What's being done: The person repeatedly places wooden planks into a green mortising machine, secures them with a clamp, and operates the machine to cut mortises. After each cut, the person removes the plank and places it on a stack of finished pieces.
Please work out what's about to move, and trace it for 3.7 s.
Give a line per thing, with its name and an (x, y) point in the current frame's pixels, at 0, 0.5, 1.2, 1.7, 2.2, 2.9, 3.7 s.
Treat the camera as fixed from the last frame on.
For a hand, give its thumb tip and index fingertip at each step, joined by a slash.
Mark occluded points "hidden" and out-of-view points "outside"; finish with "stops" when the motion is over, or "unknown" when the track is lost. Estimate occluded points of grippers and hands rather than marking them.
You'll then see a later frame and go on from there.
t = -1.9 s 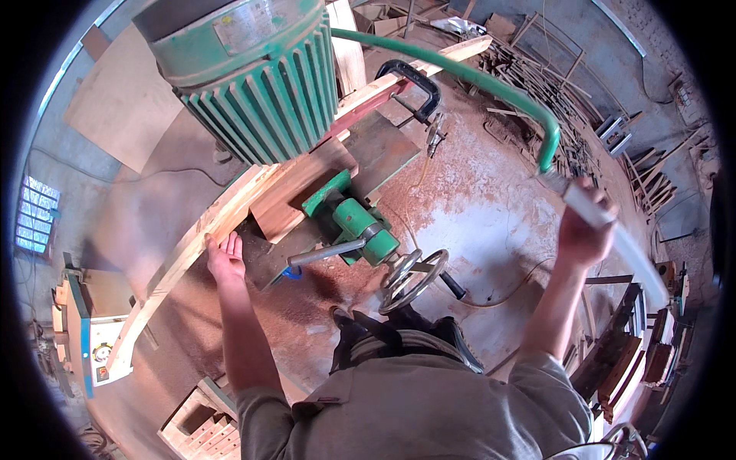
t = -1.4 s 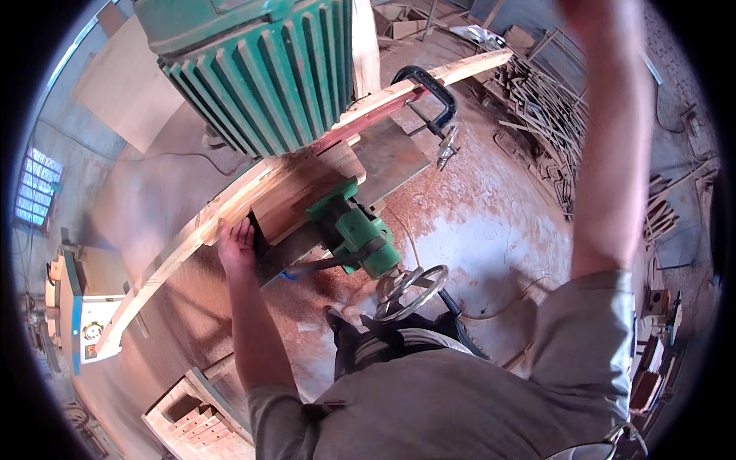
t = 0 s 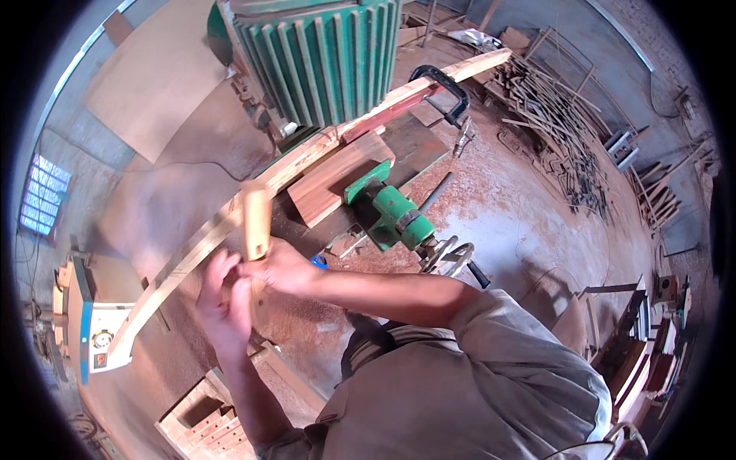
light wooden plank: (256, 247) (275, 219) (270, 231) (253, 242) (250, 210) (274, 195) (287, 188)
metal air blow gun: (462, 138) (462, 138) (455, 141) (478, 108) (469, 119) (465, 139) (465, 139)
left hand: (238, 280)/(223, 255) (218, 290)/(229, 285) (218, 298)/(223, 286) (206, 305)/(209, 295) (194, 265)/(199, 262) (212, 238)/(217, 230) (235, 223)/(240, 222)
right hand: (242, 271)/(245, 256) (271, 225)/(268, 236) (462, 138)/(453, 132) (476, 107)/(469, 113) (472, 127)/(463, 121) (480, 130)/(473, 116) (461, 157)/(445, 164)

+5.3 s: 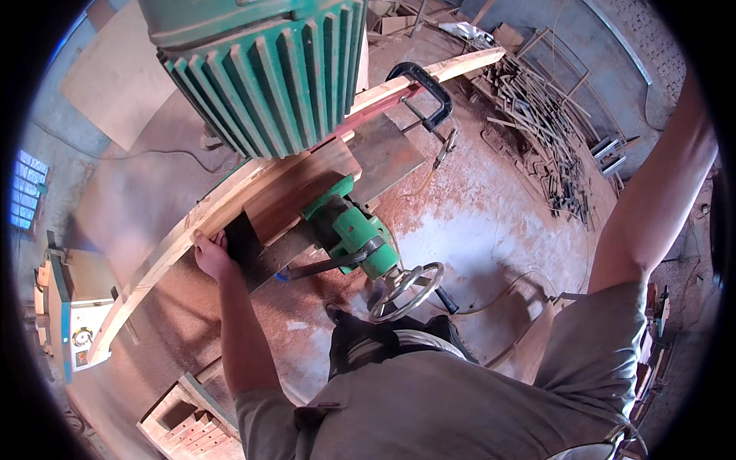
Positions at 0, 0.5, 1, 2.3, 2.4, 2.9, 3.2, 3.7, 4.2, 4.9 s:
light wooden plank: (244, 193) (245, 192) (243, 194) (244, 193) (245, 192) (248, 185) (247, 189) (229, 209) (195, 339) (195, 412)
long green feed lever with white handle: hidden hidden (634, 78) (549, 178) (568, 163) hidden hidden hidden hidden hidden
metal clamp lever: (324, 266) (324, 266) (324, 266) (324, 266) (324, 266) (324, 266) (308, 268) (404, 213) stops
left hand: (197, 231)/(206, 228) (197, 229)/(205, 227) (196, 230)/(204, 229) (196, 230)/(207, 226) (204, 224)/(217, 220) (219, 210)/(227, 208) (219, 215)/(224, 211) (180, 245)/(189, 238) (168, 355)/(175, 335) (194, 414)/(194, 406)

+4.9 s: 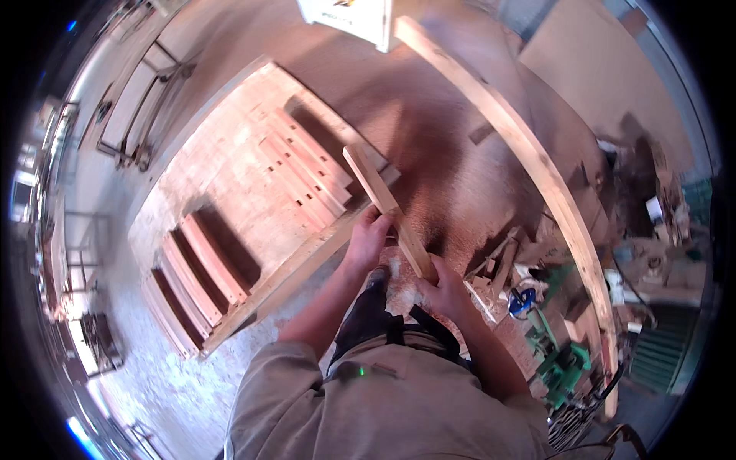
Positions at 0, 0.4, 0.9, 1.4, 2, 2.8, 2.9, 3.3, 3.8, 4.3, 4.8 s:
light wooden plank: (389, 209) (235, 249) (197, 267) (203, 261) (208, 258) (208, 258) hidden hidden hidden hidden hidden
reddish wooden plank: (297, 184) (297, 184) (297, 184) (297, 184) (303, 183) (446, 231) (482, 275) (563, 365) (555, 320) (534, 298) (585, 285)
metal air blow gun: (575, 405) (575, 405) (575, 405) (575, 405) (575, 405) (575, 405) (575, 405) (575, 405) (575, 405) (592, 419) (594, 412)
left hand: (393, 212)/(398, 210) (233, 244)/(232, 246) (194, 260)/(191, 262) (204, 245)/(190, 243) (323, 177)/(325, 183) (422, 258)/(434, 235) (399, 213)/(417, 209) (538, 280)/(542, 275) (539, 294)/(545, 300) (510, 279)/(512, 270) (576, 256)/(577, 250)
right hand: (420, 283)/(428, 260) (439, 278)/(442, 263) (447, 280)/(448, 270) (449, 291)/(452, 283) (462, 321)/(465, 316) (464, 309)/(471, 291) (492, 337)/(496, 322) (568, 396)/(570, 388) (570, 408)/(572, 402) (590, 418)/(587, 412) (590, 409)/(589, 404)

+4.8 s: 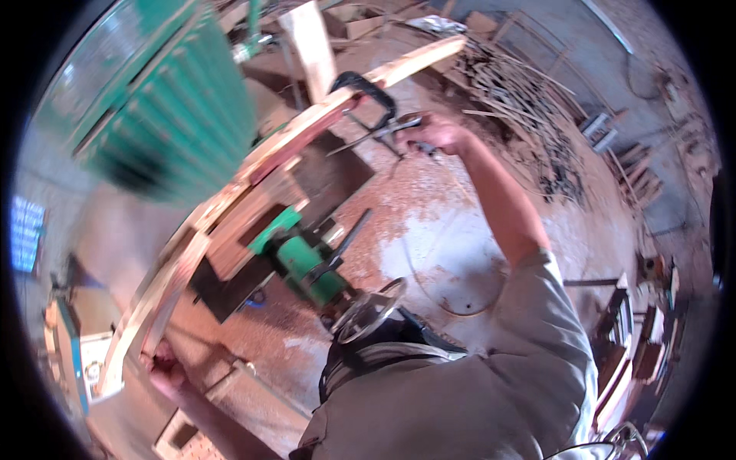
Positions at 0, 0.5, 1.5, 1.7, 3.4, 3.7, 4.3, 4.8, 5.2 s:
reddish wooden plank: (173, 293) (182, 254) (214, 228) stops
long green feed lever with white handle: hidden hidden hidden hidden hidden hidden hidden (573, 82) (531, 153)
metal air blow gun: (403, 127) (399, 150) (390, 158) stops
left hand: (143, 354)/(145, 332) (145, 303)/(144, 298) (173, 274)/(179, 269) (173, 273)/(179, 269) stops
right hand: (398, 135)/(396, 132) (410, 153)/(403, 144) (424, 183)/(418, 175) (402, 199)/(397, 194) unknown

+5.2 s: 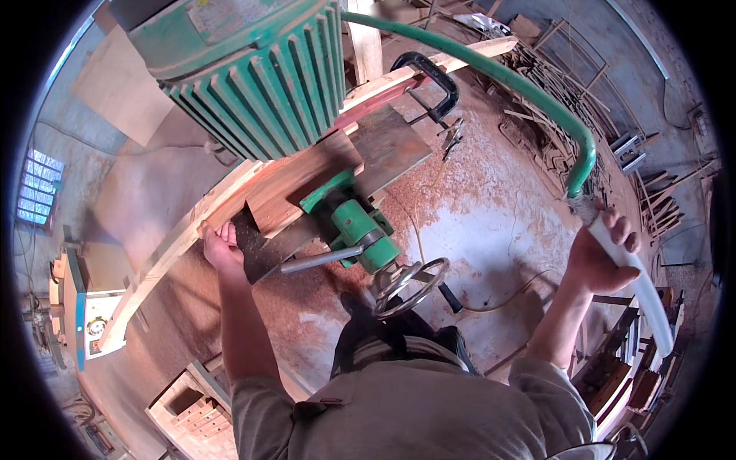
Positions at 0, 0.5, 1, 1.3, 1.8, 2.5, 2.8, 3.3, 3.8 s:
reddish wooden plank: (251, 187) (254, 184) (244, 193) (252, 181) (238, 201) (225, 270) (235, 240) (236, 197) (251, 184)
long green feed lever with white handle: (587, 149) (602, 129) hidden hidden hidden hidden hidden hidden hidden
metal clamp lever: (322, 260) (322, 260) (322, 260) (299, 261) (404, 208) stops
left hand: (203, 222)/(212, 219) (220, 210)/(230, 208) (226, 210)/(232, 207) (225, 209)/(235, 206) (204, 231)/(212, 226) (197, 310)/(182, 295) (193, 308)/(202, 298) (182, 244)/(187, 238) (199, 227)/(206, 226)
right hand: (637, 279)/(630, 250) (664, 263)/(658, 228) unknown

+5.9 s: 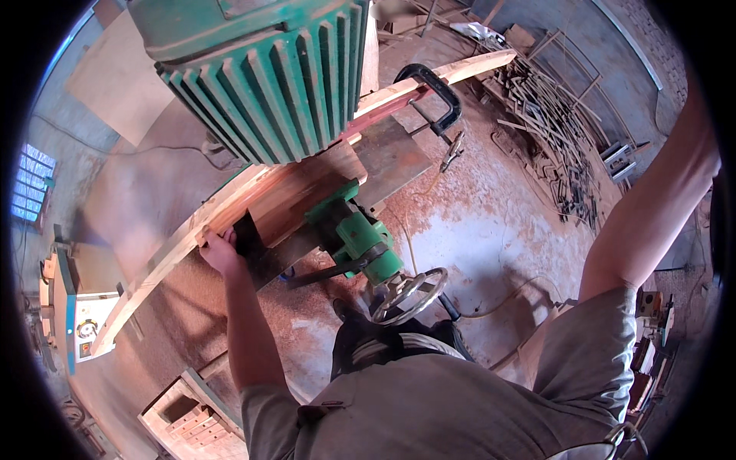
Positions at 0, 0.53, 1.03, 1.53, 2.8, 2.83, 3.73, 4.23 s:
reddish wooden plank: (251, 195) (247, 196) (246, 197) (247, 195) (253, 189) (244, 198) (191, 238) (179, 358)
long green feed lever with white handle: hidden hidden (650, 87) (617, 140) hidden hidden hidden hidden
left hand: (207, 226)/(209, 228) (207, 226)/(208, 229) (207, 225)/(206, 230) (208, 224)/(207, 230) (229, 209)/(236, 203) (227, 213)/(234, 207) (152, 279)/(155, 263) (159, 366)/(160, 356)

